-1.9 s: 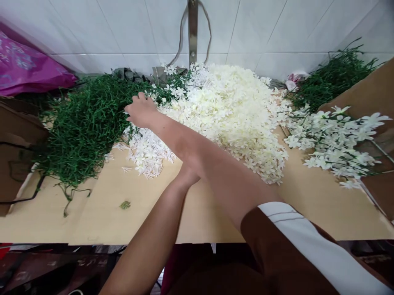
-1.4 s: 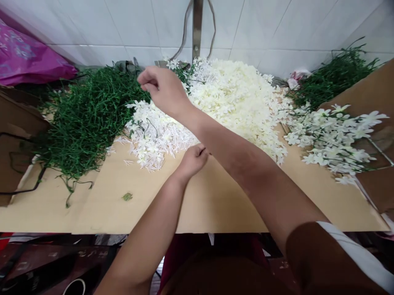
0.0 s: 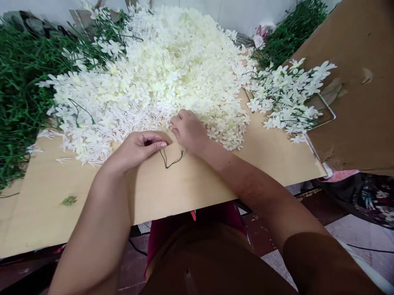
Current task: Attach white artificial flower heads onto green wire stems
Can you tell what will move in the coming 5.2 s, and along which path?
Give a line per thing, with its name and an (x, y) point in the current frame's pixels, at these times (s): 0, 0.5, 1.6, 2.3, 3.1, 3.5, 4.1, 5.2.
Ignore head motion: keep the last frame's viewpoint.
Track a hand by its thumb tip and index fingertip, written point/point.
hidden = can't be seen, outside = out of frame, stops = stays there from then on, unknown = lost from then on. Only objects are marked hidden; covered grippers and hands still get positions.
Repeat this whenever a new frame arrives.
forked green wire stem: (169, 165) (178, 155) stops
white artificial flower head: hidden (177, 139) (176, 139) (182, 138) (190, 133) (177, 136) (172, 145) (167, 135)
left hand: (170, 145)/(168, 147) (166, 138)/(165, 138) (173, 135)/(172, 135) (181, 138)/(182, 142) (173, 128)/(173, 123) (173, 121)/(172, 123) (170, 150)/(166, 149) (171, 141)/(163, 141)
right hand: (176, 128)/(172, 127) (177, 118)/(181, 119) (162, 127)/(173, 126) (173, 132)/(182, 129) (178, 131)/(188, 127) (170, 125)/(177, 126) (174, 138)/(174, 140) (173, 132)/(173, 138)

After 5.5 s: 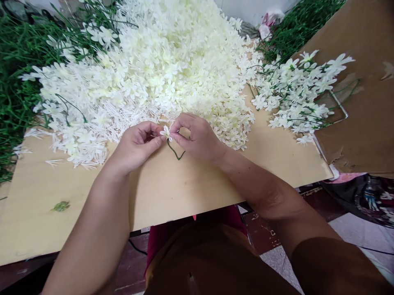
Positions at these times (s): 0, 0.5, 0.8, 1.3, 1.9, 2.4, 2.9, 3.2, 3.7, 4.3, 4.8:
forked green wire stem: (179, 157) (179, 157) (179, 157) (179, 157) (179, 157) (179, 157) (179, 157) (179, 157) (179, 157) (167, 159) (161, 154)
white artificial flower head: (166, 133) (166, 133) (167, 134) (166, 133) (170, 130) (168, 131) (168, 132) (173, 124) (170, 128) (178, 123) (175, 127)
left hand: (167, 138)/(163, 137) (173, 140)/(163, 141) (173, 137)/(163, 133) (175, 135)/(163, 131) (177, 133)/(169, 127) (175, 132)/(166, 133) (173, 134)/(165, 134) (176, 128)/(166, 126) (175, 129)/(164, 129) (169, 140)/(167, 141) (166, 134)/(167, 131)
right hand: (172, 131)/(174, 136) (169, 131)/(172, 139) (171, 131)/(173, 133) (170, 132)/(173, 132) (175, 127)/(176, 129) (172, 131)/(174, 136) (161, 132)/(173, 130) (170, 125)/(178, 119) (164, 133)/(169, 126) (170, 123)/(183, 120) (169, 132)/(179, 130)

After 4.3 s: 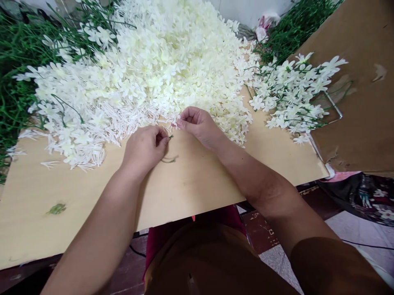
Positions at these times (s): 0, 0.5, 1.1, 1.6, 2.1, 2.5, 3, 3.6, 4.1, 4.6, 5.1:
forked green wire stem: (166, 160) (159, 155) (160, 156) (158, 157) (157, 162) (157, 162) (159, 157) (162, 156) stops
white artificial flower head: (177, 124) (174, 127) (171, 131) (170, 130) (170, 137) (169, 136) (172, 132) (174, 135) (174, 137) (173, 131) (174, 132)
left hand: (168, 141)/(166, 141) (164, 135)/(166, 132) (166, 136)/(164, 138) (165, 134)/(163, 137) (166, 140)/(163, 142) (166, 141)/(164, 141) (173, 130)/(167, 143) (175, 131)/(166, 143) (175, 130)/(167, 144) (171, 125)/(165, 139) (173, 126)/(167, 140)
right hand: (169, 124)/(182, 120) (168, 132)/(177, 130) (162, 136)/(177, 132) (164, 134)/(176, 131) (162, 145)/(175, 137) (161, 144)/(174, 137) (167, 140)/(173, 134) (171, 142)/(175, 135) (168, 141)/(179, 133) (167, 138)/(178, 131) (168, 137)/(178, 131)

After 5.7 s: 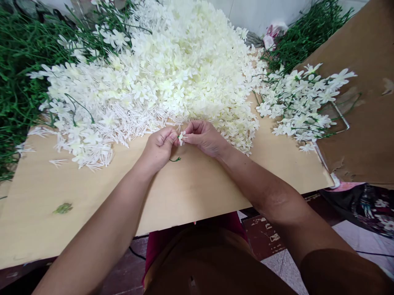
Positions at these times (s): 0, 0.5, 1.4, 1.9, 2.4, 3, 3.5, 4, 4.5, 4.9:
forked green wire stem: (174, 159) (170, 163) (145, 173) stops
white artificial flower head: (182, 138) (181, 140) (171, 164) stops
white artificial flower head: hidden hidden hidden hidden hidden hidden (184, 100) (167, 116) (162, 122) (165, 122)
left hand: (182, 131)/(174, 144) (181, 137)/(176, 149) (161, 137)/(156, 145) (160, 132)/(158, 138) (162, 130)/(161, 135) (162, 129)/(162, 134) (161, 123)/(164, 120) (173, 124)/(165, 123) (159, 124)/(159, 127) (162, 127)/(161, 132)
right hand: (177, 143)/(187, 135) (176, 144)/(186, 137) (180, 126)/(175, 128) (176, 127)/(171, 128) (196, 102)/(186, 101) (189, 101)/(186, 104) (186, 99)/(187, 105) (170, 121)/(175, 125) (159, 126)/(166, 119) (169, 127)/(171, 117)

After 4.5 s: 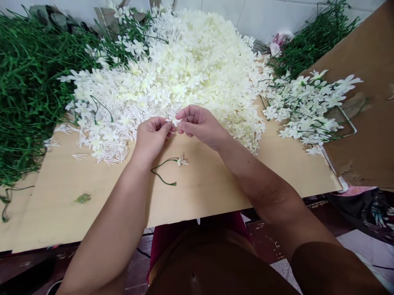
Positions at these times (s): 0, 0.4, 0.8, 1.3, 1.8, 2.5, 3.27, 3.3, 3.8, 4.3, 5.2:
forked green wire stem: (156, 170) (156, 170) (156, 170) (156, 170) (156, 170) (156, 170) (156, 170) (171, 161) (169, 148) (165, 138) (165, 153)
white artificial flower head: (182, 161) (182, 161) (182, 161) (182, 161) (182, 161) (182, 161) (182, 161) (190, 156) (192, 142) (167, 149) (175, 149)
white artificial flower head: (175, 122) (177, 123) (180, 123) (179, 122) (173, 122) (175, 120) (181, 121) (180, 121) (178, 126) (175, 127) (173, 130)
left hand: (171, 124)/(171, 127) (174, 127)/(173, 131) (177, 131)/(177, 134) (174, 125)/(176, 122) (170, 121)/(168, 124) (165, 130)/(165, 131) (177, 177)/(179, 173) (177, 176)/(179, 174) (172, 129)/(169, 127) (169, 128)/(166, 134) (170, 129)/(165, 135)
right hand: (173, 125)/(179, 119) (180, 127)/(182, 117) (183, 127)/(185, 118) (178, 125)/(182, 115) (168, 131)/(176, 121) (169, 123)/(180, 124) (169, 123)/(182, 123) (168, 123)/(182, 123) (181, 126)/(182, 125) (176, 127)/(180, 128) (169, 135)/(179, 131)

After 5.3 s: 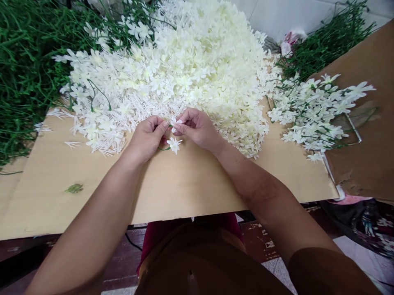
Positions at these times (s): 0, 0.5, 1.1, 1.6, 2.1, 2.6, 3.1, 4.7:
white artificial flower head: (174, 145) (174, 149) (173, 149) (174, 153) (175, 142) (175, 138) (175, 139) (180, 142)
white artificial flower head: (174, 124) (173, 126) (174, 125) (177, 123) (174, 124) (173, 125) (173, 127) (165, 117)
right hand: (169, 129)/(181, 126) (167, 133)/(178, 132) (169, 130)/(178, 132) (171, 126)/(184, 134) (165, 125)/(177, 131) stops

